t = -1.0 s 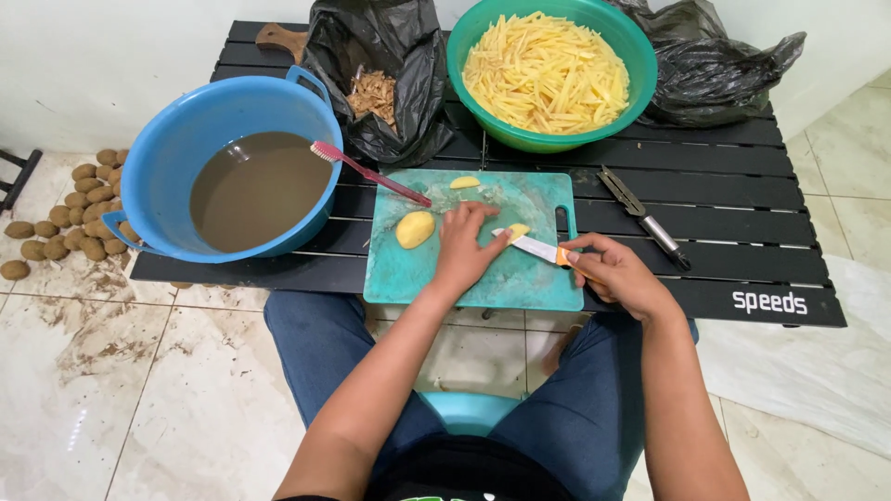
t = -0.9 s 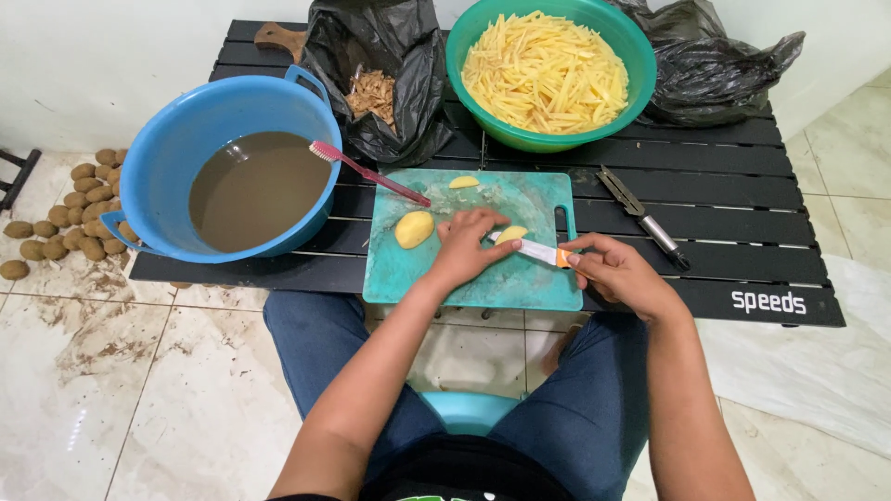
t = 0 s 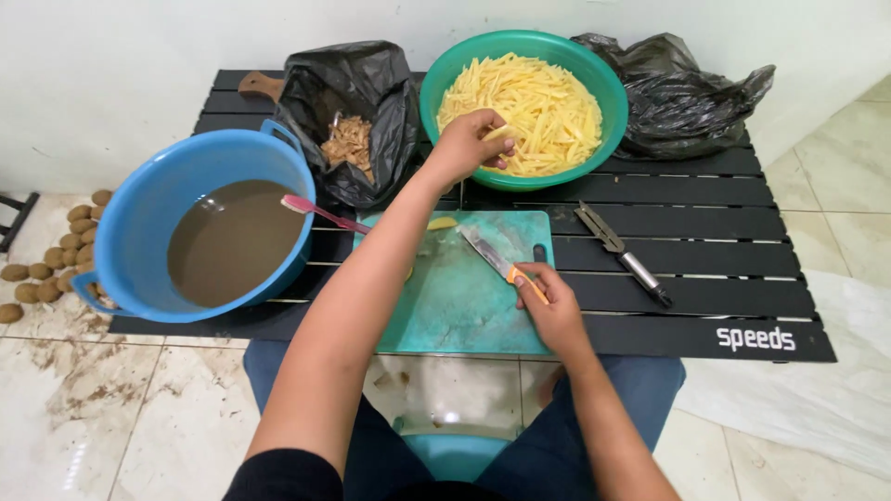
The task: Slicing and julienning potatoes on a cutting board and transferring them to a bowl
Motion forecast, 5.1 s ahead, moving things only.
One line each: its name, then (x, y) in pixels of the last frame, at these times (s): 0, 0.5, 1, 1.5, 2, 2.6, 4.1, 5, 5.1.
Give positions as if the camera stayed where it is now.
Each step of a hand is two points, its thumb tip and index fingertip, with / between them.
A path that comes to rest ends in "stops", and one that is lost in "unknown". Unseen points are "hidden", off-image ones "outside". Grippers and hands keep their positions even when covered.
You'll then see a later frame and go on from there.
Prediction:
bunch of cut potato strips: (497, 135) (524, 129) hidden hidden hidden hidden hidden hidden hidden
left hand: (513, 141)/(510, 131) (528, 136)/(525, 143) (542, 117)/(531, 132) (542, 173)/(536, 105) (489, 106)/(521, 79) (517, 150)/(536, 100) (541, 213)/(540, 175) (450, 227)/(443, 219) (449, 219)/(443, 214)

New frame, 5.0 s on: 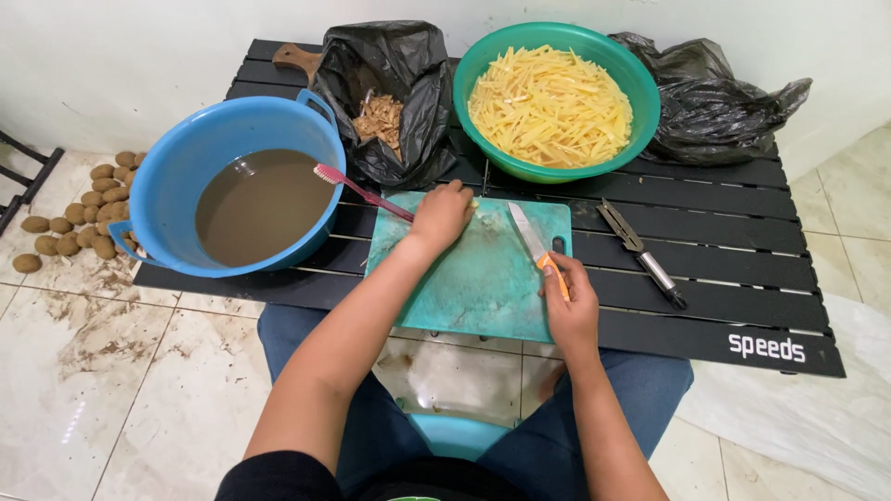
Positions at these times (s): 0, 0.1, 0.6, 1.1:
small potato slice: (473, 205) (477, 211) (497, 249) (505, 247)
left hand: (472, 213)/(465, 204) (471, 204)/(465, 199) (496, 259)/(491, 240) (507, 263)/(500, 242)

